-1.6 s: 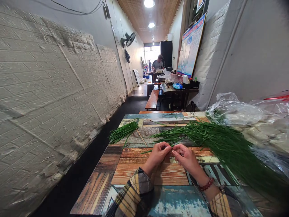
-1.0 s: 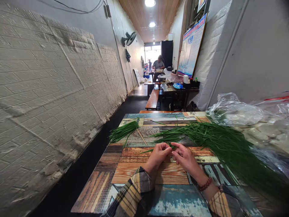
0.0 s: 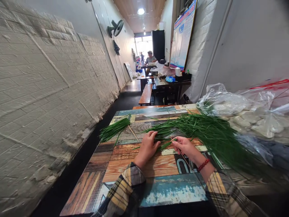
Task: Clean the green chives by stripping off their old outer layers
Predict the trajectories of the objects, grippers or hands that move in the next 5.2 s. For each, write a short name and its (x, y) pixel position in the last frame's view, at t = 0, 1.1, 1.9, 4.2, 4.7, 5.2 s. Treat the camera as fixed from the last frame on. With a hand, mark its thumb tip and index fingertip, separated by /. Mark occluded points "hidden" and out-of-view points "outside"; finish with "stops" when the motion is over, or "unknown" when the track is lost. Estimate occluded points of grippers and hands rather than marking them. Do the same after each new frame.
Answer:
bamboo skewer threaded with green chives: hidden (169, 145) (167, 145) hidden (164, 146) (165, 150)
small bunch of loose green chives: (162, 133) (156, 147) (154, 147) stops
handful of loose green chives: hidden hidden hidden (244, 155) (176, 113) (159, 131)
left hand: (159, 142)/(159, 133) (153, 143)/(153, 138) (153, 122)/(154, 117) (238, 154)/(235, 155) (183, 114)/(181, 112) unknown

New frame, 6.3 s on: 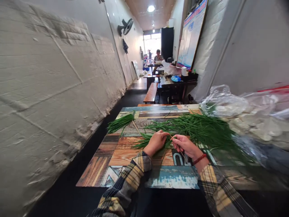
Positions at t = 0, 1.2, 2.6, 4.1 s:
bamboo skewer threaded with green chives: (168, 143) (153, 147) (158, 144) (159, 143)
small bunch of loose green chives: (147, 142) (133, 144) stops
left hand: (167, 137)/(170, 136) (151, 130)/(150, 132) (161, 140)/(162, 139) (159, 136)/(159, 137)
right hand: (172, 139)/(172, 142) (158, 141)/(158, 143) (162, 140)/(161, 140) (161, 142)/(159, 137)

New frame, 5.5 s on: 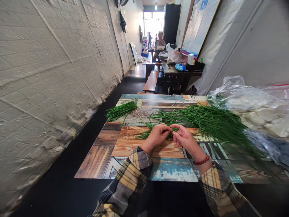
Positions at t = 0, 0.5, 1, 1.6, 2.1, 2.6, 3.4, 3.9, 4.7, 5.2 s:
right hand: (173, 132)/(171, 127) (177, 138)/(176, 136) (176, 137)/(175, 135) (175, 137)/(173, 133) (175, 137)/(172, 133) (175, 137)/(173, 133) (176, 136)/(175, 133) (176, 135)/(174, 135) (177, 135)/(174, 133) (176, 135)/(173, 132)

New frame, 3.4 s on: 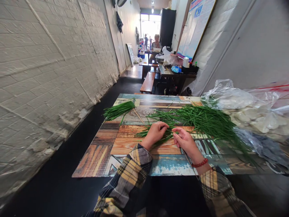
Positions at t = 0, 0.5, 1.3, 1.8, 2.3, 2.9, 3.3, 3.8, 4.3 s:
left hand: (166, 128)/(170, 129) (165, 131)/(167, 131) (168, 128)/(170, 128) (169, 128)/(171, 129) (169, 129)/(171, 130) (169, 130)/(171, 131) (172, 133)/(174, 134) (165, 129)/(167, 130) (163, 130)/(164, 133)
right hand: (173, 133)/(173, 131) (174, 133)/(172, 133) (174, 132)/(171, 131) (174, 133)/(171, 130) (174, 133)/(171, 131) (173, 133)/(173, 134) (174, 132)/(174, 129) (171, 136)/(170, 139) (171, 136)/(171, 138)

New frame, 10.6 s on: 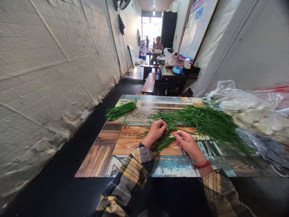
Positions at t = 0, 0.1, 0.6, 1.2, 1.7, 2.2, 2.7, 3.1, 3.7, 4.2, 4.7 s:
left hand: (166, 126)/(167, 128) (166, 127)/(166, 128) (168, 127)/(169, 127) (167, 126)/(168, 126) (172, 130)/(172, 131) (173, 131)/(173, 132) (172, 132)/(173, 132) (171, 132)/(173, 133) (172, 132)/(173, 133) (172, 133)/(174, 135) (167, 129)/(169, 130)
right hand: (175, 135)/(174, 136) (175, 135)/(174, 135) (176, 134)/(175, 134) (179, 132)/(177, 132) (177, 134)/(174, 133) (175, 134)/(172, 133) (175, 134)/(172, 133) (175, 134)/(172, 134) (176, 134)/(174, 129) (176, 134)/(175, 130) (175, 134)/(175, 133)

